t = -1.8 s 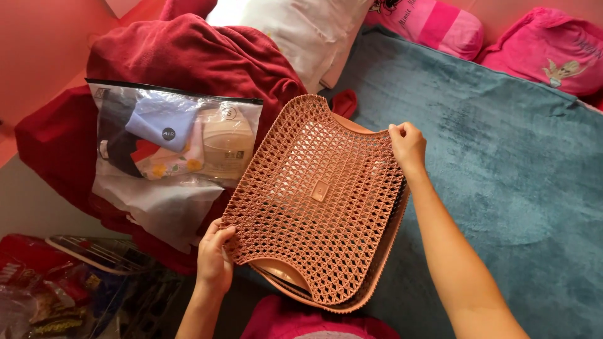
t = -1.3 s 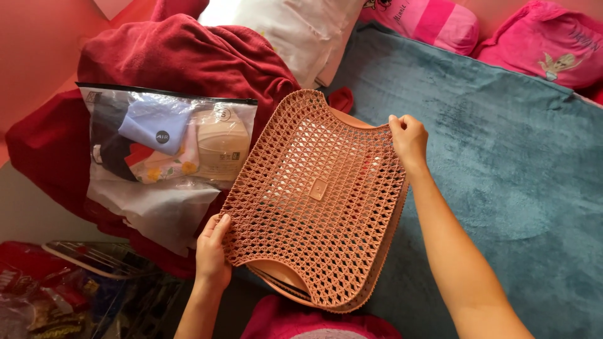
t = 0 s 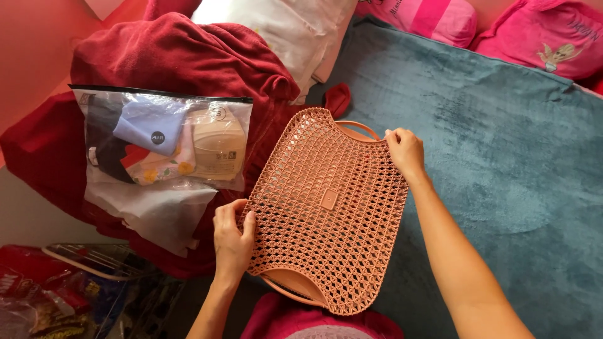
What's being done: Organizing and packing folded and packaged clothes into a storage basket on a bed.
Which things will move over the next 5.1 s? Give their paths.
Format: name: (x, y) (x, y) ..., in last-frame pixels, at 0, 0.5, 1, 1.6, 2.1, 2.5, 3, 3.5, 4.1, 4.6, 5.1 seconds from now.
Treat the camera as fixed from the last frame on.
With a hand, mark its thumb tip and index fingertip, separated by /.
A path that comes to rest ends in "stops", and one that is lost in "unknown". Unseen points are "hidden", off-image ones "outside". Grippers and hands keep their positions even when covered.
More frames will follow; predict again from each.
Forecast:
salmon perforated basket lid: (326, 205) (329, 203) (325, 191) (213, 46) (282, 125) (286, 123) (258, 135) stops
clear zip bag with blue, beige and black garments: (164, 139) (164, 139) (164, 139) (164, 139) (164, 139) (164, 139) (196, 88) (211, 91) (195, 25) (296, 76) (354, 197)
left hand: (251, 212)/(243, 202) (255, 206)/(251, 200) (244, 202)/(246, 197) (133, 85)/(124, 70) (255, 136)/(250, 130) (265, 143)/(258, 132) (247, 97)/(241, 73) (199, 78)/(194, 68) (194, 4)/(181, 0) (261, 56)/(259, 60) (313, 178)/(315, 184)
right hand: (388, 131)/(391, 143) (397, 136)/(397, 150) (410, 138)/(404, 137) (328, 94)/(325, 79) (303, 87)/(298, 73) (278, 72)/(274, 62) (272, 80)/(277, 78) (274, 51)/(274, 50) (320, 49)/(323, 51) (376, 55)/(357, 50) (416, 139)/(417, 137)

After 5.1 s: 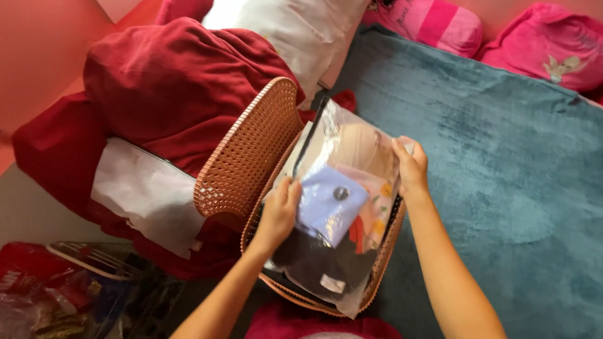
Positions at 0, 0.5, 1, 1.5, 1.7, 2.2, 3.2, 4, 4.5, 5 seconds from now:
clear zip bag with blue, beige and black garments: (339, 202) (337, 216) (326, 212) (326, 208) (325, 206) (328, 211) (323, 205) (317, 207) (405, 234) (405, 234)
left hand: (299, 183)/(301, 189) (315, 207)/(299, 182) (355, 235)/(344, 193) (356, 232)/(341, 189) (353, 239)/(339, 189) (337, 288)/(330, 219) (339, 274)/(324, 210) (329, 238)/(310, 197) (281, 211)/(259, 179) (246, 204)/(218, 179)
right hand: (396, 140)/(398, 138) (387, 159)/(404, 146) (335, 167)/(339, 146) (334, 166)/(338, 147) (335, 165)/(339, 146) (327, 169)/(328, 147) (318, 161)/(315, 140) (310, 164)/(314, 142) (296, 153)/(300, 130) (240, 164)/(237, 149)

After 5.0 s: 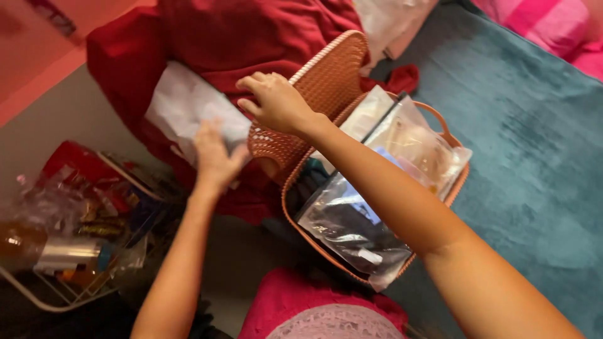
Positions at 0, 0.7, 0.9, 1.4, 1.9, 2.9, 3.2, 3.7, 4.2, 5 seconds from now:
frosted zip bag with pink and gray garments: (196, 113) (143, 130) (100, 121) (246, 72) (381, 157) (366, 152) (359, 151) (359, 152) (367, 150) (371, 153)
left hand: (244, 149)/(217, 117) (102, 134)/(106, 107) (36, 148)/(62, 105) (181, 133)/(190, 98) (300, 193)/(312, 180) (371, 196)/(357, 146) (378, 220)/(363, 152) (375, 216)/(361, 155) (384, 188)/(361, 136) (377, 183)/(348, 141)
right hand: (240, 102)/(240, 84) (212, 94)/(214, 82) (196, 88)/(198, 120) (341, 15)/(319, 6) (482, 95)/(459, 86) (368, 112)/(375, 84) (363, 118)/(370, 92) (367, 118)/(371, 93) (380, 130)/(380, 97) (381, 134)/(385, 103)

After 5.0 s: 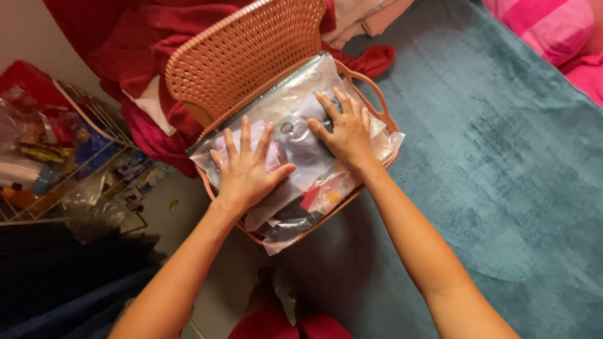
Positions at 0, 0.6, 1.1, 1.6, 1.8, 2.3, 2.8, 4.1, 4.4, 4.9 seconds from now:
salmon perforated basket lid: (247, 55) (247, 55) (245, 44) (237, 14) outside (267, 92) (289, 132) (308, 131) (295, 128) (284, 124)
salmon storage basket with clothes: (297, 155) (297, 155) (297, 155) (297, 155) (297, 155) (297, 155) (297, 155) (302, 139) (292, 137) (285, 132)
frosted zip bag with pink and gray garments: (281, 139) (286, 137) (272, 140) (237, 136) (237, 136) (237, 136) hidden hidden hidden hidden
left hand: (294, 172)/(272, 126) (296, 167)/(269, 124) (184, 72)/(143, 56) (144, 19)/(142, 30) outside/(60, 0) (144, 77)/(158, 78) (202, 122)/(179, 108) (245, 148)/(239, 138) (239, 148)/(216, 142) (228, 157)/(213, 162)
right hand: (309, 125)/(319, 94) (314, 116)/(320, 90) (314, 112)/(323, 84) (325, 73)/(333, 44) (336, 37)/(344, 17) (411, 36)/(388, 47) (351, 91)/(359, 85) (354, 80)/(377, 85) (350, 73)/(367, 77) (342, 75)/(351, 72)

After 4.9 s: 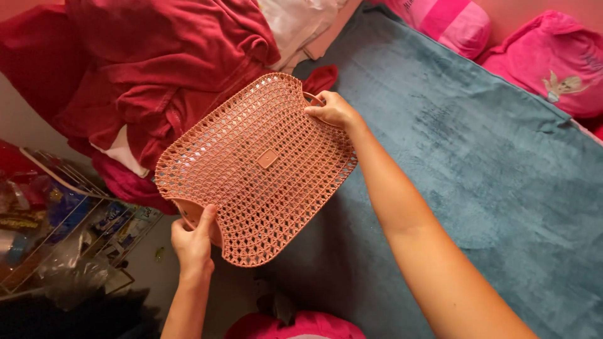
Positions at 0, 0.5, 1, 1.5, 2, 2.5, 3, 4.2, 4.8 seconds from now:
salmon perforated basket lid: (262, 164) (274, 179) (288, 186) (267, 190) (279, 273) outside outside outside outside
salmon storage basket with clothes: (262, 171) (274, 180) (292, 183) (277, 181) (274, 240) (254, 322) outside (251, 325) (252, 324)
left hand: (210, 207)/(197, 214) (207, 193)/(192, 195) (223, 186)/(211, 198) (201, 191)/(189, 200) (204, 291)/(201, 293) outside outside outside outside
right hand: (306, 110)/(314, 105) (332, 139)/(347, 144) (353, 148)/(362, 151) (340, 148)/(350, 151) (318, 174)/(327, 178) (301, 240)/(315, 239) (292, 280)/(306, 281) (279, 269)/(283, 270) (278, 266)/(282, 267)

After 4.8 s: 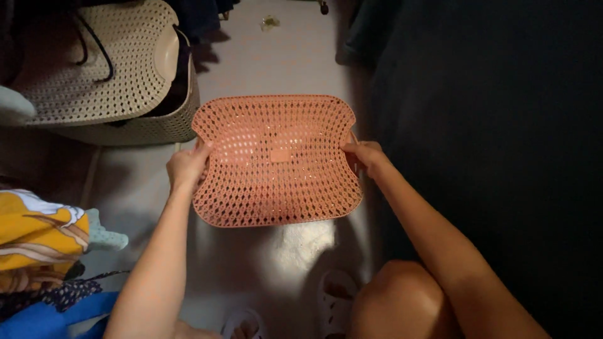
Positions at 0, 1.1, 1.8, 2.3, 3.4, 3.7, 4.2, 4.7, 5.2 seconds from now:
salmon perforated basket lid: (278, 158) (272, 163) (142, 212) (92, 219) (59, 185) stops
salmon storage basket with clothes: (278, 165) (272, 170) (138, 226) (85, 234) (79, 215) stops
beige lidded storage basket: (106, 71) (106, 71) (106, 71) (106, 71) (106, 71) (106, 71) (116, 90) (126, 77) (183, 83)
left hand: (210, 144)/(206, 163) (209, 155)/(198, 165) (49, 186)/(55, 195) (31, 225)/(34, 234) (35, 143)/(28, 154) (117, 109)/(57, 79) (152, 79)/(124, 51) (160, 84)/(140, 64) (190, 97)/(188, 71)
right hand: (345, 144)/(347, 150) (343, 150)/(348, 151) (234, 188)/(239, 194) (159, 220)/(173, 229) (184, 150)/(187, 175) (206, 102)/(213, 110) (174, 86)/(210, 79) (181, 78)/(212, 80) (247, 88)/(268, 92)

